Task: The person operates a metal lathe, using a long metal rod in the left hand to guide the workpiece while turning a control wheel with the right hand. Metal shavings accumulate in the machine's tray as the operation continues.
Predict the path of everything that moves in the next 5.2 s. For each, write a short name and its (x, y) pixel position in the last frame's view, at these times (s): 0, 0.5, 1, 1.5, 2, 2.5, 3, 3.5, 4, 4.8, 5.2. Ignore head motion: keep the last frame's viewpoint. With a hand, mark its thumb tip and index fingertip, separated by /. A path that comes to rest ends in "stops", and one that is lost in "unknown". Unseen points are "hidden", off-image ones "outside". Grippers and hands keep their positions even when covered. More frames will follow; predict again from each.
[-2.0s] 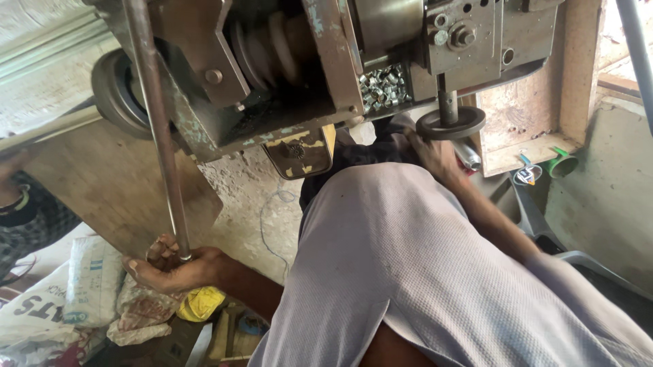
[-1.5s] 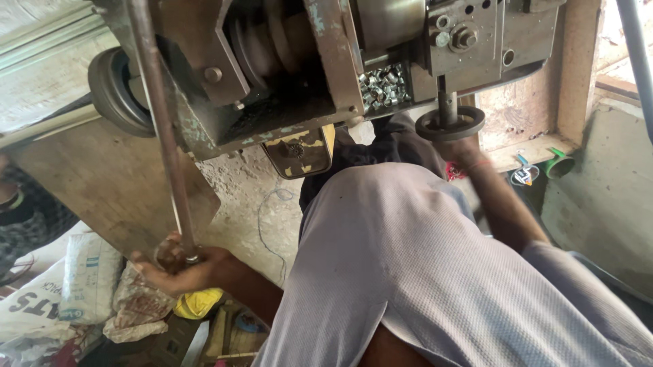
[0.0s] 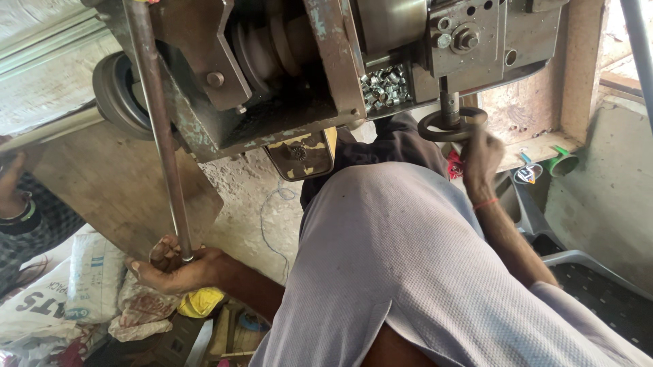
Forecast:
long steel lever rod: (161, 131) (162, 132) (162, 133) (160, 133) (160, 135) (164, 132) (166, 131) (165, 131) (179, 127) (163, 135) (163, 132)
left hand: (139, 269)/(133, 253) (135, 271)/(128, 253) (144, 273)/(134, 258) (134, 274)/(134, 259) (136, 274)/(128, 259) (140, 270)/(131, 257) (151, 260)/(130, 260) (143, 276)/(134, 252) (206, 252)/(168, 264) (134, 271)/(133, 257) (142, 272)/(136, 254)
right hand: (478, 123)/(460, 140) (454, 154)/(441, 146) (421, 135)/(420, 134) (426, 145)/(425, 146) (436, 142)/(430, 156) (506, 112)/(467, 128) (427, 135)/(425, 145) (430, 144)/(427, 137) (447, 132)/(439, 123) (424, 141)/(428, 138) (497, 116)/(461, 130)

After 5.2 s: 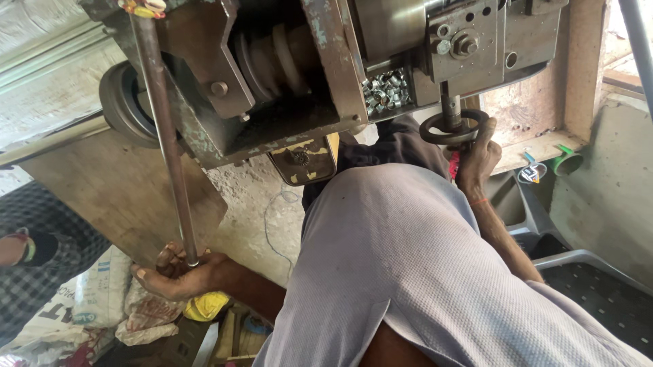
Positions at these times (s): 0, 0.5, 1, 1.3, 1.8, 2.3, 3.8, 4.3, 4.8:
long steel lever rod: (166, 139) (168, 141) (161, 137) (161, 141) (174, 164) (174, 189) (190, 179) (191, 187) (195, 186)
round metal handwheel: (454, 126) (453, 128) (451, 126) (446, 134) (426, 151) (413, 178) stops
left hand: (146, 277)/(139, 258) (150, 282)/(135, 264) (156, 265)/(131, 268) (176, 249)/(146, 273) (171, 269)/(166, 254) (199, 266)/(228, 256) (209, 251)/(235, 240) stops
right hand: (495, 121)/(460, 135) (513, 111)/(477, 139) (447, 127)/(448, 121) (422, 157)/(416, 150) (405, 162)/(399, 158) (448, 156)/(461, 136) (450, 5)/outside outside outside

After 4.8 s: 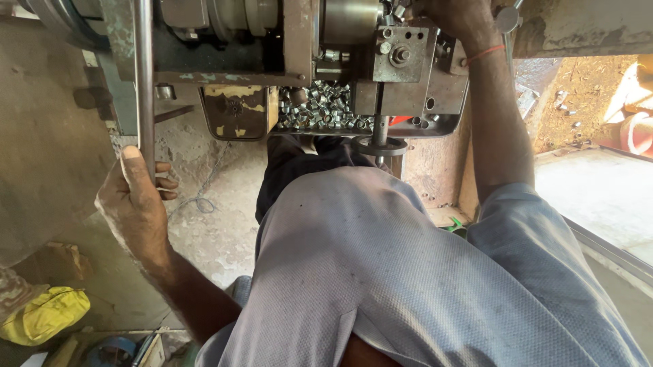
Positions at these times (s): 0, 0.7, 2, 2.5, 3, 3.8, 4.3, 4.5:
long steel lever rod: (144, 67) (144, 67) (128, 32) (113, 37) (102, 27) (88, 23) stops
short hollow metal tube piece: (431, 104) (431, 104) (431, 104) (431, 104) (431, 104) (431, 104) (406, 110) (406, 108)
left hand: (127, 149)/(161, 164) (126, 146)/(161, 162) (117, 149)/(150, 161) (106, 155)/(139, 167) (96, 154)/(132, 167) (87, 153)/(115, 155) stops
right hand: (418, 8)/(422, 2) (401, 9)/(406, 7) (379, 7)/(373, 2) unknown

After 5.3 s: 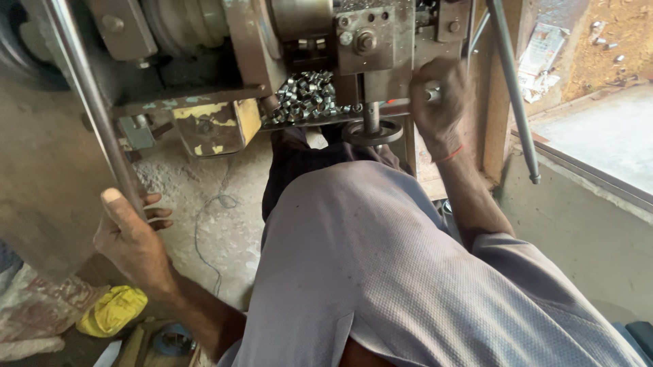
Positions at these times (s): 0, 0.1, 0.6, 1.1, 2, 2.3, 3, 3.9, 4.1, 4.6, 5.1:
long steel lever rod: (95, 100) (99, 99) (96, 106) (101, 112) (100, 111) (104, 110) (78, 115) (65, 85) (68, 82) (66, 78) (64, 88)
round metal handwheel: (372, 133) (372, 133) (372, 133) (372, 133) (372, 133) (372, 133) (372, 128) (372, 117) (375, 119) (377, 123) (382, 118)
left hand: (108, 194)/(143, 193) (109, 192)/(147, 194) (107, 199)/(145, 199) (117, 209)/(156, 204) (123, 210)/(148, 195) (108, 225)/(109, 217) (30, 271)/(39, 235) (10, 242)/(30, 222) (9, 235)/(34, 220) (3, 237)/(25, 222) outside/(13, 231)
right hand: (423, 74)/(420, 79) (387, 106)/(381, 109) (302, 86)/(299, 51) (306, 69)/(300, 40) (323, 75)/(316, 40) (312, 93)/(301, 66) (391, 163)/(397, 153) (360, 127)/(378, 124) (363, 127)/(380, 127) (369, 129)/(377, 131) (345, 136)/(352, 139)

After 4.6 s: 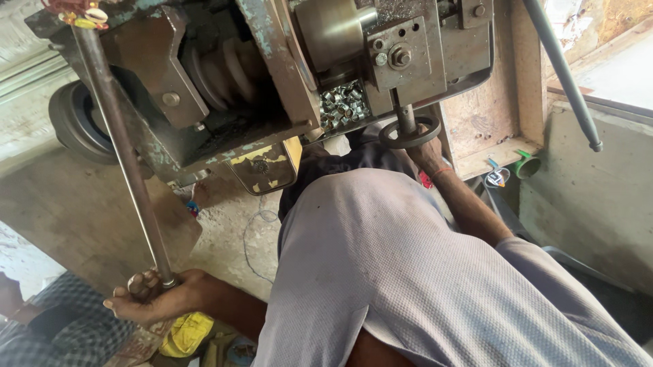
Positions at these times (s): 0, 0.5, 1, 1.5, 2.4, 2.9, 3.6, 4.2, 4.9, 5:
left hand: (110, 308)/(121, 289) (95, 320)/(113, 298) (98, 311)/(111, 295) (99, 311)/(108, 295) (101, 309)/(111, 295) (104, 310)/(113, 295) (96, 311)/(102, 297) (102, 307)/(104, 293) (117, 312)/(130, 289) (99, 317)/(115, 297)
right hand: (399, 135)/(407, 135) (378, 147)/(384, 148) (436, 137)/(434, 129) (408, 154)/(404, 160) (425, 139)/(412, 150) (457, 129)/(423, 145) (462, 123)/(436, 152) (423, 148)/(413, 151) (378, 144)/(382, 146) (383, 151)/(384, 156)

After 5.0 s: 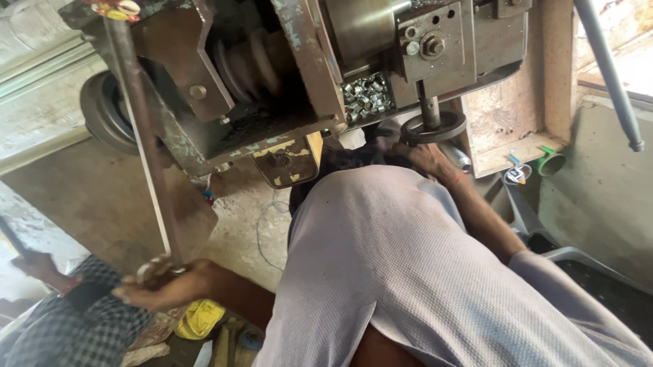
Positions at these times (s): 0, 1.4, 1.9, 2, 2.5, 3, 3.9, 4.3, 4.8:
long steel lever rod: (147, 145) (148, 142) (145, 140) (147, 141) (161, 142) (159, 141) (146, 142) stops
left hand: (118, 297)/(132, 278) (122, 286)/(127, 274) (119, 286)/(127, 274) (121, 287)/(133, 274) (140, 287)/(155, 269) (144, 286)/(160, 266) (115, 293)/(124, 275) (118, 291)/(126, 273) (122, 289)/(126, 274)
right hand: (400, 147)/(400, 152) (447, 133)/(434, 153) (433, 146)/(426, 147) (408, 150)/(405, 143) (426, 136)/(434, 126) (426, 135)/(433, 123) (415, 141)/(416, 150) (483, 120)/(446, 135) (456, 129)/(439, 150)

